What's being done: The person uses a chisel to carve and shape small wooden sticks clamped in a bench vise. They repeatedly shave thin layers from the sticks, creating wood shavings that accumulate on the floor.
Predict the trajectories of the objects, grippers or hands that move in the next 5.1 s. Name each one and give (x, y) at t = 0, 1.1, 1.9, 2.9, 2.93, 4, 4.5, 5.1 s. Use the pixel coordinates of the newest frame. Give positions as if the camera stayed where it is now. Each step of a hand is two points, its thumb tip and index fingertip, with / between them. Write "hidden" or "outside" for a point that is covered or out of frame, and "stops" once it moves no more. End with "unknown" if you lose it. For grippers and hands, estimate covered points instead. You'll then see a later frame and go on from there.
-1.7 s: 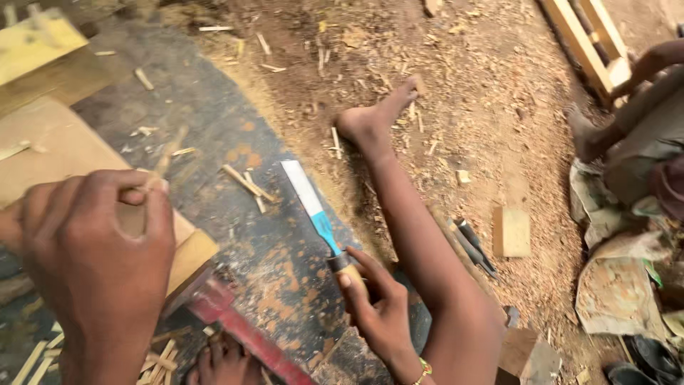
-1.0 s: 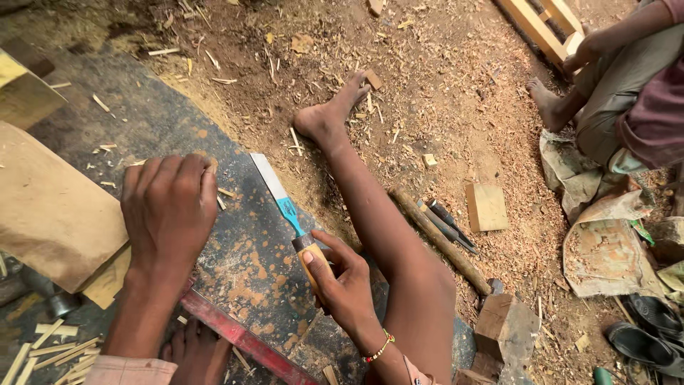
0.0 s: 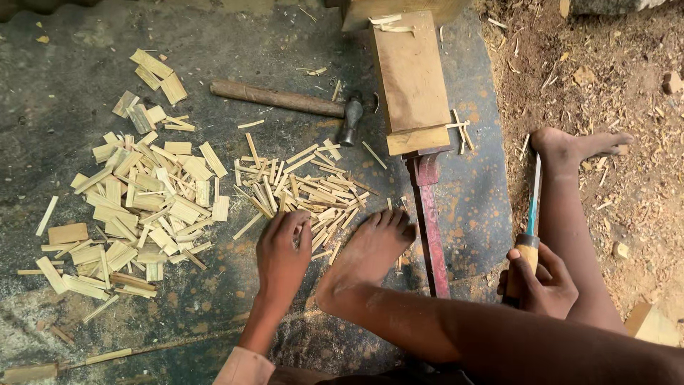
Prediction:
chisel with blue blade and wooden handle: (530, 229) (510, 209) (481, 206) (491, 203) (490, 205) (481, 196) stops
thin wooden stick: hidden hidden hidden (413, 41) (412, 45) (399, 49) (400, 53) (406, 58)
left hand: (308, 224)/(307, 215) (335, 191)/(343, 180) (430, 68)/(446, 51) (405, 48)/(409, 37) (404, 50)/(408, 39) (401, 75)/(405, 59) (405, 72)/(403, 61) (426, 76)/(422, 72)
right hand: (515, 250)/(528, 241) (497, 233)/(513, 219) (645, 116)/(636, 168) (488, 225)/(497, 215) (488, 226)/(496, 217) (482, 221)/(488, 209) stops

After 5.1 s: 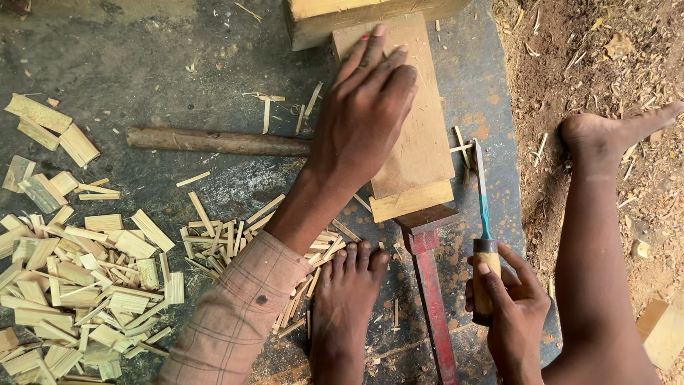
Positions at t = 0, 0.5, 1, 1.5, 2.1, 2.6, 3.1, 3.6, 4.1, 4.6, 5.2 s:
chisel with blue blade and wooden handle: (485, 231) (481, 229) (493, 230) (470, 195) (461, 174) (459, 183) (493, 216) (435, 138) (439, 145) (433, 123) (426, 123)
thin wooden stick: (383, 56) (386, 51) (384, 52) (379, 51) (378, 46) (376, 47) (374, 38) (376, 36) (373, 44) (371, 36) (369, 42)
left hand: (414, 83)/(408, 76) (393, 90)/(381, 78) (391, 92)/(383, 71) (385, 90)/(372, 79) (379, 87)/(371, 80) (379, 90)/(366, 89) (380, 83)/(366, 82) (373, 83)/(362, 79) (371, 78)/(357, 73) (370, 90)/(356, 86) (366, 79)/(359, 60)
right hand: (482, 267)/(494, 244) (480, 265)/(491, 241) (487, 270)/(504, 245) (481, 254)/(508, 212) (488, 233)/(506, 193) (473, 242)/(492, 199) (671, 152)/(645, 156) (450, 192)/(462, 155) (459, 195)/(467, 160) (455, 179)/(467, 144) (437, 181)/(456, 140)

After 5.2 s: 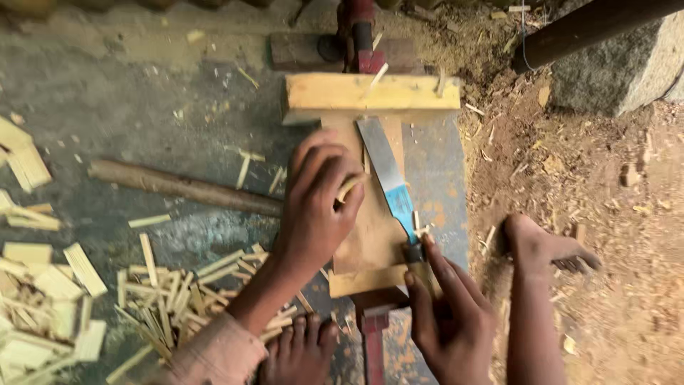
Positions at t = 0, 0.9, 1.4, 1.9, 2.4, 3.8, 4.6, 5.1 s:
chisel with blue blade and wooden handle: (407, 224) (422, 269) (424, 275) (420, 260) (419, 275) (420, 267) (418, 239) (419, 240)
thin wooden stick: (366, 153) (369, 149) (368, 150) (366, 137) (371, 150) (375, 141) (374, 149) (364, 156)
right hand: (413, 280)/(433, 244) (431, 324)/(449, 284) (432, 331)/(451, 290) (426, 310)/(442, 276) (426, 331)/(439, 289) (439, 335)/(450, 297) (428, 292)/(441, 257) (438, 294)/(449, 254)

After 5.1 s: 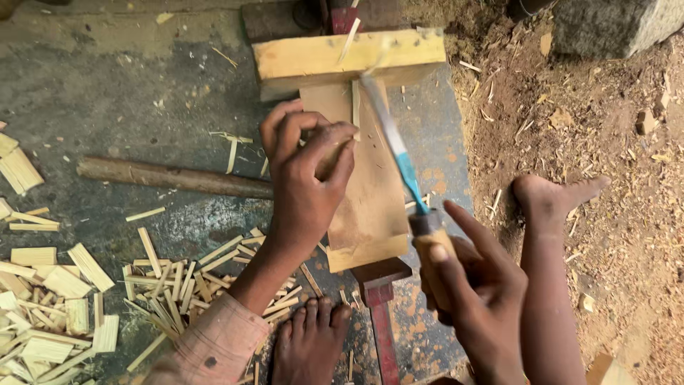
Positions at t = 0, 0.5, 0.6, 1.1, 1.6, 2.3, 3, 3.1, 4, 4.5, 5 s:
chisel with blue blade and wooden handle: (417, 197) (433, 230) (422, 225) (415, 219) (419, 225) (416, 214) (422, 194) (423, 190) (414, 200) (425, 235) (425, 215)
thin wooden stick: (356, 108) (361, 100) (362, 98) (361, 97) (362, 101) (364, 103) (366, 120) (362, 113) (356, 120) (367, 97) (364, 102)
left hand: (351, 145)/(352, 128) (354, 135)/(350, 125) (358, 135)/(351, 127) (356, 131)/(351, 131) (355, 134)/(351, 133) (355, 139)/(352, 131) (356, 143)/(352, 135) (357, 144)/(353, 136) (352, 145)/(350, 137) (355, 135)/(351, 127) (358, 128)/(349, 120)
right hand: (436, 249)/(447, 210) (439, 284)/(459, 246) (433, 274)/(452, 239) (425, 270)/(444, 235) (430, 276)/(445, 243) (425, 259)/(439, 229) (435, 238)/(448, 206) (439, 236)/(450, 201) (426, 242)/(436, 205) (426, 251)/(439, 216) (433, 247)/(447, 212)

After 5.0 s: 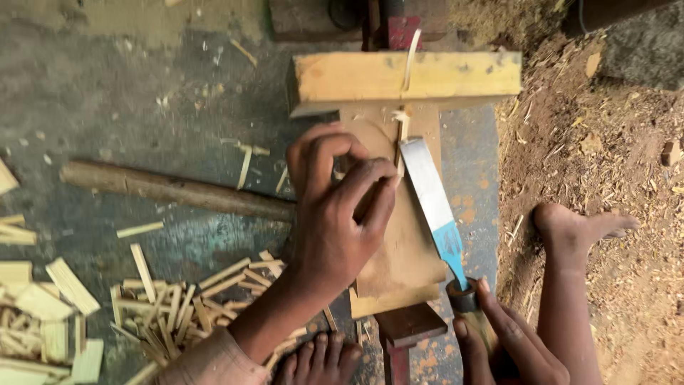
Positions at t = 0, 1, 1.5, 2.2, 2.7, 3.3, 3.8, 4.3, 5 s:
chisel with blue blade and wooden handle: (456, 267) (490, 320) (467, 316) (475, 312) (455, 272) (449, 265) (449, 291) (443, 238) (448, 299)
thin wooden stick: (403, 144) (401, 151) (422, 152) (424, 145) (417, 143) (412, 143) (416, 136) (407, 153) (421, 145)
left hand: (392, 173)/(384, 165) (386, 194)/(388, 179) (398, 186)/(399, 177) (407, 180)/(394, 187) (404, 179)/(394, 183) (395, 175)/(391, 180) (396, 176)/(390, 180) (393, 174)/(386, 176) (398, 183)/(408, 168)
right hand: (463, 306)/(483, 269) (498, 381)/(514, 337) (475, 379)/(489, 336) (481, 377)/(501, 339) (465, 335)/(488, 297) (454, 321)/(476, 287) (453, 351)/(476, 313) (451, 297)/(470, 255) (649, 291)/(604, 265)

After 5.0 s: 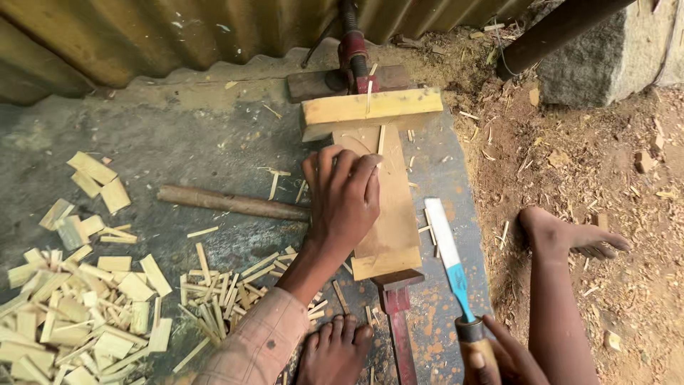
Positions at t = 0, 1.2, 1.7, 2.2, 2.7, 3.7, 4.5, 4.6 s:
chisel with blue blade and wooden handle: (464, 302) (421, 232) (417, 238) (415, 210) (448, 242) (424, 218) (443, 248) (438, 249)
left hand: (373, 170)/(375, 158) (370, 163)/(364, 166) (372, 171)/(369, 173) (374, 162)/(372, 164) (377, 161)/(377, 153) (378, 166)/(372, 162) stops
right hand: (627, 258)/(597, 251) (428, 266)/(439, 237) (427, 281)/(435, 256) (420, 246)/(429, 216) (456, 279)/(466, 248) (433, 260)/(443, 228) (451, 287)/(462, 259) (445, 288)/(457, 261)

